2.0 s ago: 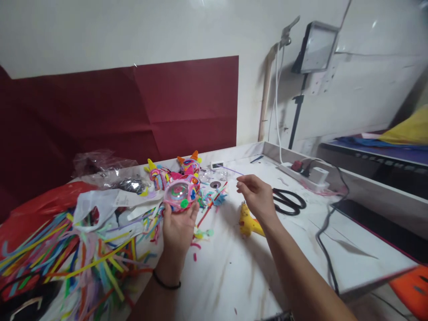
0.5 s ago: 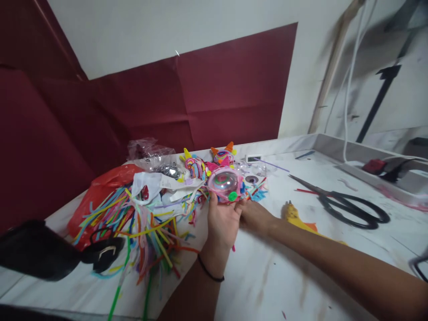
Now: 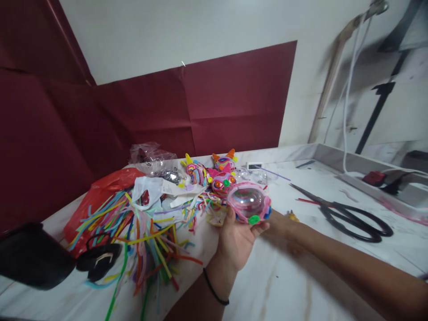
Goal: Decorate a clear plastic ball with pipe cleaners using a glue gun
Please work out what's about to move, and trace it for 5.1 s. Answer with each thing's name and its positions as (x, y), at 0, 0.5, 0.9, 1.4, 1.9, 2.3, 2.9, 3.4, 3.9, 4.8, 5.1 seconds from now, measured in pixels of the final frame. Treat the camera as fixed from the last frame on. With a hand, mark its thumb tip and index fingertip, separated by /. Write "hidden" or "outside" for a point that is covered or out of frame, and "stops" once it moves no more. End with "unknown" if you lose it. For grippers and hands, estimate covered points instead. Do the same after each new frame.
clear plastic ball with pink pipe cleaner trim: (248, 202) (267, 218) (265, 226) (244, 218) (255, 215) (254, 208) (235, 198) (242, 204) (248, 208) (244, 207) (244, 206)
purple pipe cleaner ear: hidden hidden hidden hidden (184, 185) (224, 141) (262, 230) (260, 245) (265, 245) stops
purple pipe cleaner ear: hidden hidden hidden hidden (184, 184) (224, 141) (261, 232) (255, 248) stops
left hand: (232, 204)/(248, 199) (251, 217)/(267, 214) (250, 219)/(263, 216) (239, 210)/(243, 200) (244, 214)/(249, 209) (246, 210)/(247, 207) (227, 199)/(230, 194) (240, 204)/(239, 204) (247, 212)/(244, 208) (249, 211)/(233, 194) (248, 210)/(236, 196)

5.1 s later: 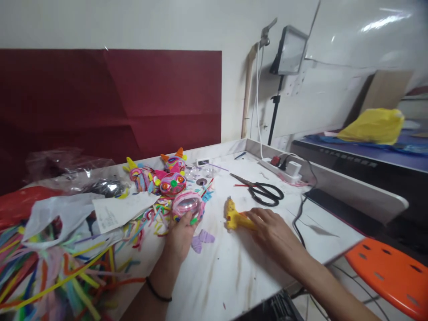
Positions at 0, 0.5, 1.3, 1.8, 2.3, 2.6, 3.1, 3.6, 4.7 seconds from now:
yellow glue gun: (239, 218) (238, 217) (241, 208) (239, 215) (237, 209) (235, 207) (233, 201) stops
left hand: (190, 210)/(181, 198) (188, 211)/(185, 209) (173, 207)/(184, 202) (176, 207)/(188, 200) (176, 206)/(188, 200) (179, 206)/(191, 199) (184, 208)/(192, 199) (185, 209)/(192, 201) (184, 211)/(191, 203)
right hand: (256, 228)/(243, 216) (249, 223)/(236, 214) (250, 221)/(239, 208) (238, 230)/(239, 234) (234, 223)/(228, 226) (231, 222)/(226, 223) (231, 216)/(231, 225) (231, 214)/(238, 228) (234, 213)/(228, 218)

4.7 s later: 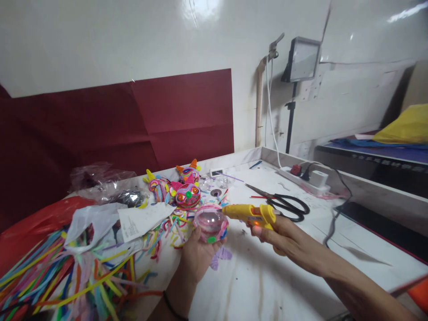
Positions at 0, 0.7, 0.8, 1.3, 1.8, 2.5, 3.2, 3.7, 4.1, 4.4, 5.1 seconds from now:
yellow glue gun: (250, 214) (259, 214) (259, 214) (251, 213) (260, 213) (261, 213) (256, 214) (263, 215) (264, 213) (260, 213) (265, 217)
right hand: (252, 228)/(245, 233) (256, 229)/(247, 232) (256, 229)/(246, 232) (250, 228)/(241, 227) (255, 229)/(245, 231) (253, 231)/(242, 229) (252, 231)/(242, 230) (256, 230)/(241, 221) (255, 232)/(241, 224) (254, 231)/(240, 222) (259, 231)/(255, 234)

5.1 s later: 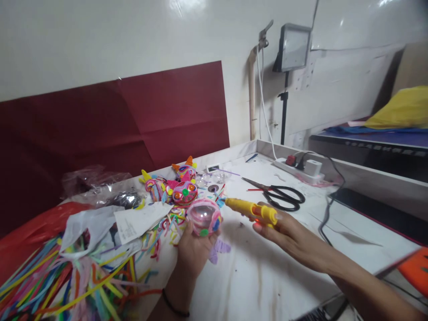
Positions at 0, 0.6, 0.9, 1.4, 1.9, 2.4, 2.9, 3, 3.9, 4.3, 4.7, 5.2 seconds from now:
clear plastic ball with pink pipe cleaner trim: (204, 218) (197, 213) (196, 212) (196, 212) (199, 215) (204, 218) stops
yellow glue gun: (253, 211) (248, 232) (252, 239) stops
purple pipe cleaner ear: (223, 247) (223, 247) (223, 247) (218, 250) (224, 206) (219, 197) (216, 198) stops
left hand: (191, 217)/(201, 207) (183, 214)/(192, 204) (183, 214)/(193, 204) (183, 214)/(192, 204) (187, 215)/(195, 204) (191, 217)/(202, 208) (193, 217)/(203, 212) (193, 217)/(203, 213) (195, 216)/(206, 212) (196, 216)/(207, 212) (194, 216)/(205, 207) (193, 216)/(206, 211)
right hand: (254, 224)/(251, 227) (264, 235)/(249, 223) (223, 248)/(226, 247) (230, 249)/(223, 246) (224, 208)/(227, 207) (216, 197)/(218, 199) (215, 198)/(214, 200) (215, 198)/(215, 200) (217, 200)/(215, 203) (217, 201)/(215, 204) (214, 199)/(215, 206) (213, 203)/(208, 196)

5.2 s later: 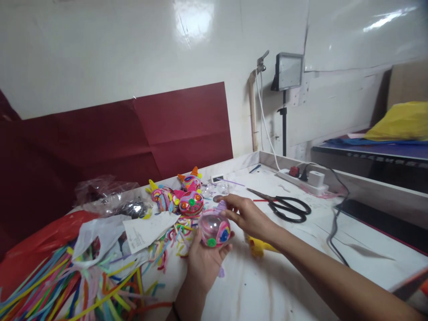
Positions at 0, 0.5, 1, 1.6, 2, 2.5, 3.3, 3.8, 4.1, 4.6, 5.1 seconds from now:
right hand: (222, 211)/(216, 205) (221, 211)/(214, 199) (220, 207)/(213, 199) (215, 204)/(211, 198) (215, 205)/(219, 204) (216, 209)/(219, 204) (218, 211)/(225, 206) (218, 211)/(224, 207) (217, 211)/(225, 206) (216, 210)/(223, 206) (216, 210)/(222, 206)

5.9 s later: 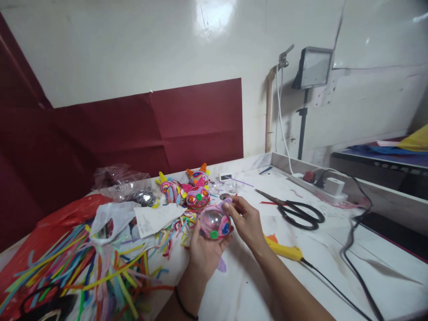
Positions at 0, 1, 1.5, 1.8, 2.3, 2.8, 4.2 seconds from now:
clear plastic ball with pink pipe cleaner trim: (215, 222) (216, 224) (217, 222) (218, 223) (218, 226) (216, 230) (214, 234)
purple pipe cleaner ear: (227, 202) (227, 202) (227, 203) (227, 203) (225, 205) (221, 208) (217, 212)
left hand: (201, 217)/(213, 211) (203, 219)/(213, 210) (204, 218)/(211, 209) (204, 218)/(211, 209) (208, 218)/(211, 209) (213, 220)/(209, 212) (212, 221)/(207, 216)
right hand: (226, 203)/(225, 202) (228, 202)/(222, 202) (227, 203)/(222, 201) (227, 203)/(222, 201) (225, 205)/(220, 203) (220, 209)/(218, 204) (217, 215)/(214, 209)

